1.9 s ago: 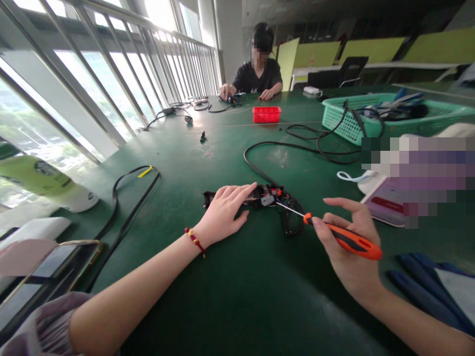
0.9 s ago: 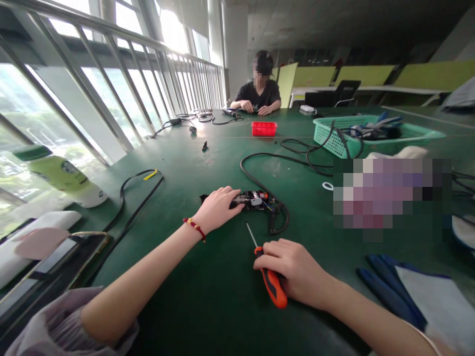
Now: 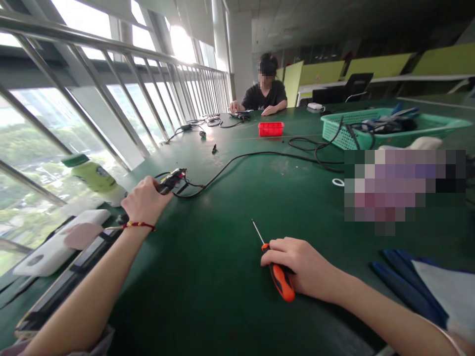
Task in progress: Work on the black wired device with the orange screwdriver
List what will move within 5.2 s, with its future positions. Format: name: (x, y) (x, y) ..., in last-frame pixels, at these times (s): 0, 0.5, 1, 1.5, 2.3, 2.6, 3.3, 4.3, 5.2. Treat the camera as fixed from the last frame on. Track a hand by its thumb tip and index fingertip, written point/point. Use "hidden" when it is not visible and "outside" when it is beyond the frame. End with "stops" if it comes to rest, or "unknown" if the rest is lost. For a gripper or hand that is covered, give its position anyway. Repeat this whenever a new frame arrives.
orange and black screwdriver: (274, 265) (274, 263) (292, 220) (287, 219) (286, 221) (286, 220) (291, 217) (293, 223) (290, 225)
black wired device: (163, 185) (169, 184) (254, 194) (251, 190) (251, 190) (251, 190) (252, 193) (247, 194) (244, 195)
left hand: (175, 190)/(159, 189) (173, 186)/(163, 183) (253, 201)/(253, 190) (203, 188)/(207, 185) (182, 197)/(186, 198) (208, 205)/(212, 206) (250, 197)/(254, 198) (252, 198)/(253, 197) (255, 200)/(257, 199)
right hand: (279, 267)/(263, 269) (279, 265)/(263, 265) (285, 234)/(279, 216) (284, 233)/(276, 215) (284, 235)/(275, 217) (284, 234)/(275, 217) (286, 228)/(281, 213) (287, 229)/(280, 225) (287, 232)/(278, 227)

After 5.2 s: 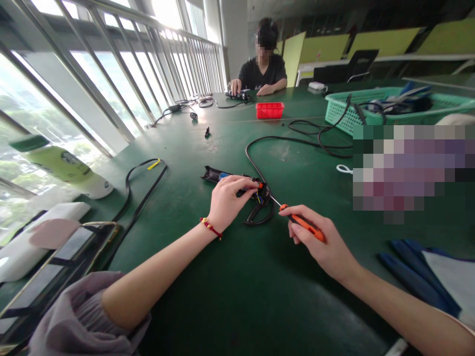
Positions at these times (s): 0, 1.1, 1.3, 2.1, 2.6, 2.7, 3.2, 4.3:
orange and black screwdriver: (295, 218) (303, 219) (297, 219) (303, 215) (305, 207) (304, 209) (298, 220) (304, 210)
left hand: (254, 189)/(257, 189) (249, 192)/(253, 189) (238, 191)/(240, 170) (246, 188)/(248, 176) stops
right hand: (292, 225)/(281, 220) (299, 228)/(300, 218) (295, 229)/(292, 218) (300, 223)/(297, 212) (308, 220)/(322, 199) (305, 221)/(316, 202) (297, 228)/(303, 212) (308, 222)/(314, 199)

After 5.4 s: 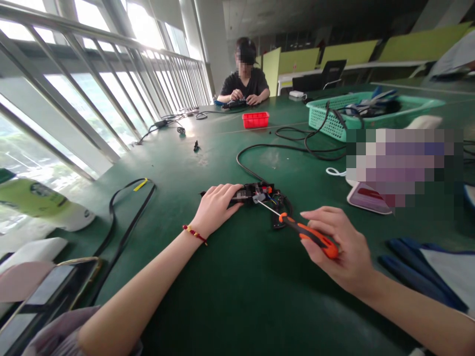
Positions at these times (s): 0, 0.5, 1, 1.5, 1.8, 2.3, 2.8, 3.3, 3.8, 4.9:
orange and black screwdriver: (301, 229) (303, 222) (301, 223) (302, 228) (299, 229) (302, 225) (311, 220) (315, 221) (313, 216) (309, 217)
right hand: (307, 236)/(305, 217) (308, 232)/(308, 210) (308, 235)/(313, 215) (303, 235)/(301, 223) (303, 238)/(301, 219) (300, 231)/(294, 224) (310, 222)/(302, 222) (314, 222)/(306, 223) (310, 221)/(313, 211) (304, 218)/(309, 206)

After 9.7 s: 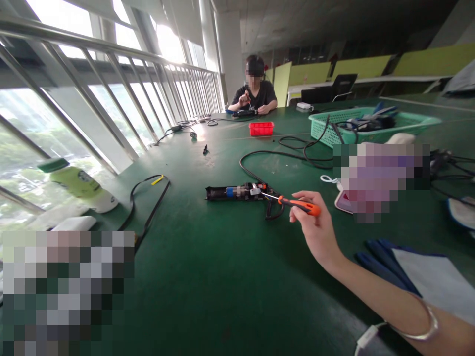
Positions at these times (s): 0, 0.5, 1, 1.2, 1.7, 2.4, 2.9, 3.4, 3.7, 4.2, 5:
orange and black screwdriver: (293, 203) (295, 203) (296, 202) (298, 208) (300, 211) (300, 211) (300, 210) (299, 201) (298, 211) (299, 203) (299, 201)
right hand: (294, 208)/(294, 200) (299, 202)/(299, 198) (302, 202)/(301, 196) (302, 206)/(304, 195) (298, 207)/(299, 201) (295, 209)/(302, 197) (296, 209)/(300, 201) (293, 211)/(306, 194) (293, 210)/(298, 200) (294, 210)/(304, 195) (294, 210)/(305, 195)

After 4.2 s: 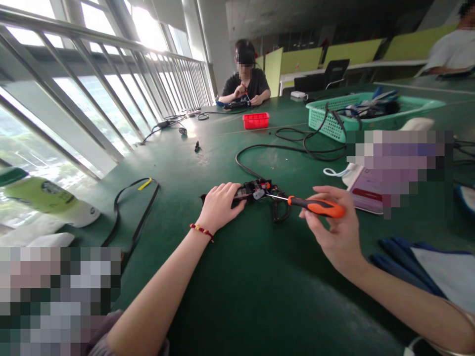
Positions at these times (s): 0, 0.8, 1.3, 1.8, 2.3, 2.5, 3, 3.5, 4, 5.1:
orange and black screwdriver: (309, 205) (308, 203) (307, 215) (308, 214) (308, 215) (307, 203) (278, 242) (280, 240) (280, 240) (279, 253)
black wired device: (246, 191) (245, 191) (245, 192) (245, 192) (246, 192) (245, 191) (209, 191) (145, 187) (141, 189) (255, 196)
left hand: (243, 199)/(241, 189) (243, 200)/(242, 189) (244, 200)/(241, 189) (243, 200)/(241, 189) (245, 199)/(241, 189) (245, 197)/(241, 189) (215, 198)/(203, 202) (157, 193)/(140, 203) (151, 196)/(136, 190) (242, 200)/(243, 193)
right hand: (303, 213)/(313, 195) (303, 214)/(315, 196) (299, 215)/(312, 194) (298, 212)/(304, 202) (299, 211)/(302, 205) (300, 215)/(308, 196) (276, 254)/(263, 244) (279, 253)/(265, 244) (279, 252)/(266, 244) (277, 271)/(263, 258)

